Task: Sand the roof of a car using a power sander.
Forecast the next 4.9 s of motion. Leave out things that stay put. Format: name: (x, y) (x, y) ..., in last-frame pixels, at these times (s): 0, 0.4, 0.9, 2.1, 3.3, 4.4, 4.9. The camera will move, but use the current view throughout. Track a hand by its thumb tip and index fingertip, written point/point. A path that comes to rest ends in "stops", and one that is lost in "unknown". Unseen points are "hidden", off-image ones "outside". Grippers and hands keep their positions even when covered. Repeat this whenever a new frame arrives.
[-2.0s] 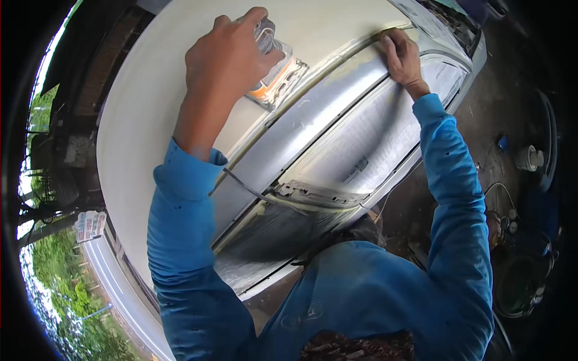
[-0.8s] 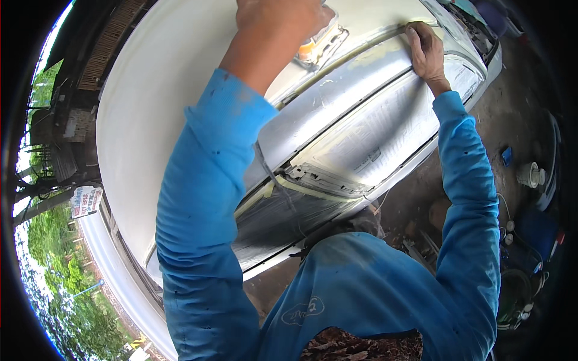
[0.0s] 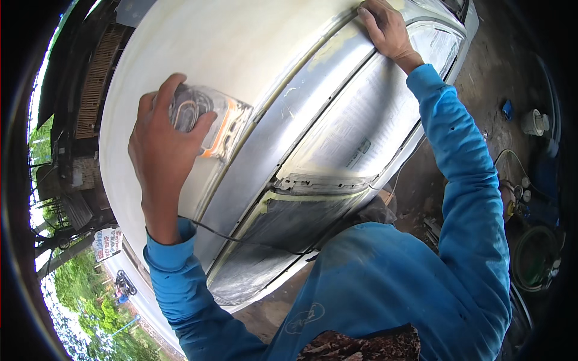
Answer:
orange and grey corded power sander: (210, 122) (296, 27) (211, 131) (187, 172) (152, 270) (144, 167) (118, 113)
left hand: (204, 117)/(182, 80) outside (197, 124)/(174, 94) (173, 160)/(145, 137) (143, 271)/(132, 269) (126, 150)/(118, 147) (99, 97)/(97, 98)
right hand: (363, 12)/(362, 12) (363, 13)/(362, 15) (369, 7)/(365, 3) (376, 10)/(366, 1) (394, 4)/outside (199, 63)/(189, 51) (212, 79)/(199, 63)

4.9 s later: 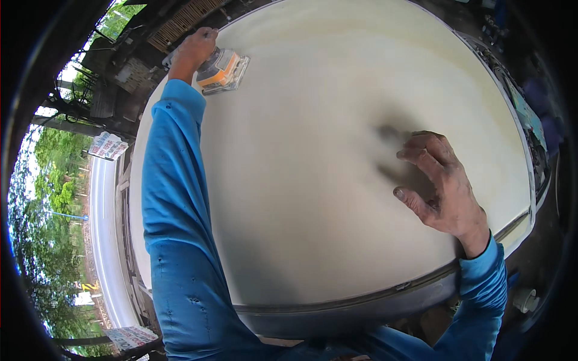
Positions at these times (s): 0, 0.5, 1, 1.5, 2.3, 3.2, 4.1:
orange and grey corded power sander: (219, 69) (201, 115) (280, 198) (188, 147) (253, 206) (331, 113) (216, 141)
left hand: (213, 32)/(209, 30) (189, 74)/(186, 92) (276, 142)/(281, 140) (172, 115)/(179, 112) (199, 181)/(195, 165) (163, 213)/(161, 204) (164, 210)/(162, 203)
right hand: (404, 191)/(407, 158) (400, 176)/(402, 147) (398, 185)/(398, 163) (407, 171)/(407, 150) (245, 196)/(229, 153) (313, 84)/(323, 68) (185, 124)/(198, 113)

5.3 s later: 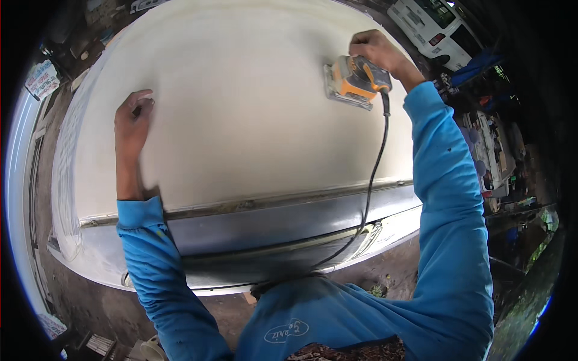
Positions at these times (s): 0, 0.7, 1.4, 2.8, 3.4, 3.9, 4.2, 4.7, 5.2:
orange and grey corded power sander: (354, 79) (417, 124) (378, 86) (381, 90) (361, 73) (349, 76) (351, 79) (394, 97) (424, 129)
left hand: (148, 102)/(149, 93) (137, 107)/(140, 98) (145, 106)/(147, 95) (159, 100)/(159, 91) (149, 103)/(150, 92) (143, 104)/(145, 94) stops
right hand: (354, 52)/(354, 53) (424, 100)/(424, 100) (381, 53)/(387, 52) (388, 59)/(392, 57) (362, 42)/(370, 34) (349, 41)/(354, 35) (348, 42)/(353, 40) (403, 68)/(400, 69) (437, 107)/(432, 105)

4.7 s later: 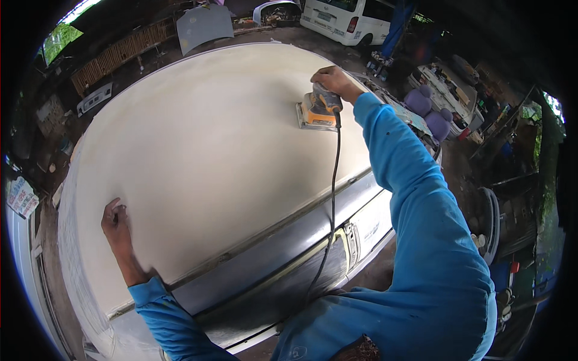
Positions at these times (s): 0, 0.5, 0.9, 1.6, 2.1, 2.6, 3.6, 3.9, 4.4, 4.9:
orange and grey corded power sander: (319, 107) (359, 120) (269, 118) (301, 115) (366, 124) (218, 127) (378, 125) (363, 125) (230, 137) (217, 141)
right hand: (313, 79)/(312, 81) (360, 94)/(356, 95) (257, 89)/(256, 94) (294, 86)/(294, 88) (367, 96)/(364, 100) (199, 97)/(203, 101) (381, 97)/(379, 102) (366, 101)/(362, 100) (206, 108)/(211, 112) (198, 111)/(203, 115)

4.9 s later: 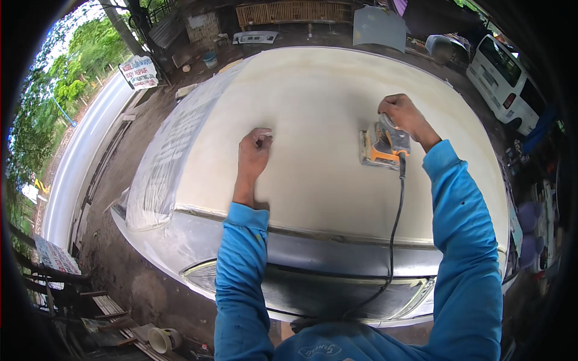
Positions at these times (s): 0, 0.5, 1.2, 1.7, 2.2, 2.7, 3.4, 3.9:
orange and grey corded power sander: (384, 143) (492, 217) (419, 166) (315, 144) (460, 187) (468, 193) (278, 150) (383, 159)
left hand: (268, 138)/(269, 132) (256, 134)/(259, 127) (264, 135)/(266, 127) (261, 134)/(263, 127) (255, 134)/(257, 128) (330, 134)/(330, 117) (284, 139)/(262, 100) (390, 148)/(386, 119)
right hand: (383, 110)/(383, 116) (506, 197)/(503, 197) (425, 133)/(421, 138) (297, 103)/(305, 108) (471, 159)/(467, 162) (480, 172)/(478, 168) (276, 114)/(271, 110) (486, 237)/(486, 236)

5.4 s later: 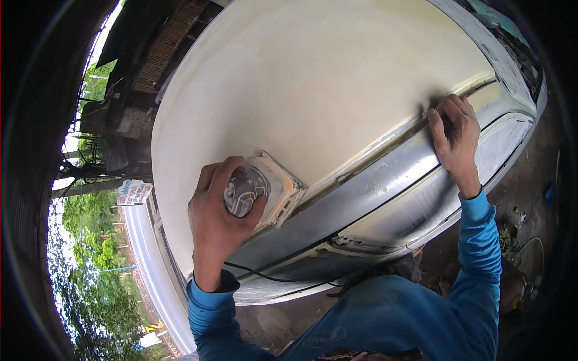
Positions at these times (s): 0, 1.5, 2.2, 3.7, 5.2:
orange and grey corded power sander: (262, 190) hidden (244, 119) (203, 134) (209, 106)
right hand: (434, 112)/(441, 118) (458, 65)/(457, 62) (181, 155)/(184, 114) (173, 144)/(168, 125) (189, 102)/(183, 94)

